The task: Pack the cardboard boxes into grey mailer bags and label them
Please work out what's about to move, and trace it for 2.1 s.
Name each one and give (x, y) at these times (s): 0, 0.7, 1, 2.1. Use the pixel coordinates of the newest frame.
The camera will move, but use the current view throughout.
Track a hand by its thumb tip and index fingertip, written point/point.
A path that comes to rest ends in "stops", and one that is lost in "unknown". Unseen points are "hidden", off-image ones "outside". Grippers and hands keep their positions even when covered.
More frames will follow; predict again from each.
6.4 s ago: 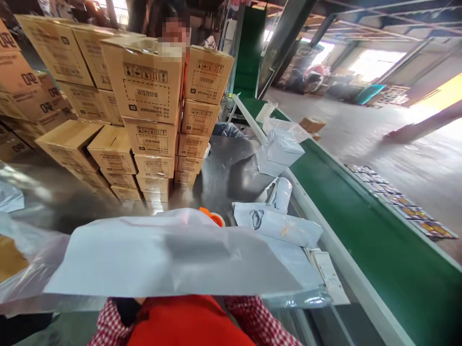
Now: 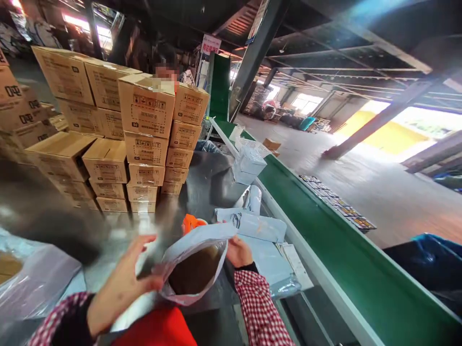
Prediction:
grey mailer bag: (193, 259) (182, 249) (177, 245) (195, 252)
small cardboard box: (193, 271) (178, 240) (178, 240) hidden
left hand: (174, 244)/(171, 220) (136, 236)/(137, 231) unknown
right hand: (227, 237)/(222, 224) (218, 239)/(211, 220) (208, 226)/(205, 221) (198, 275)/(187, 272)

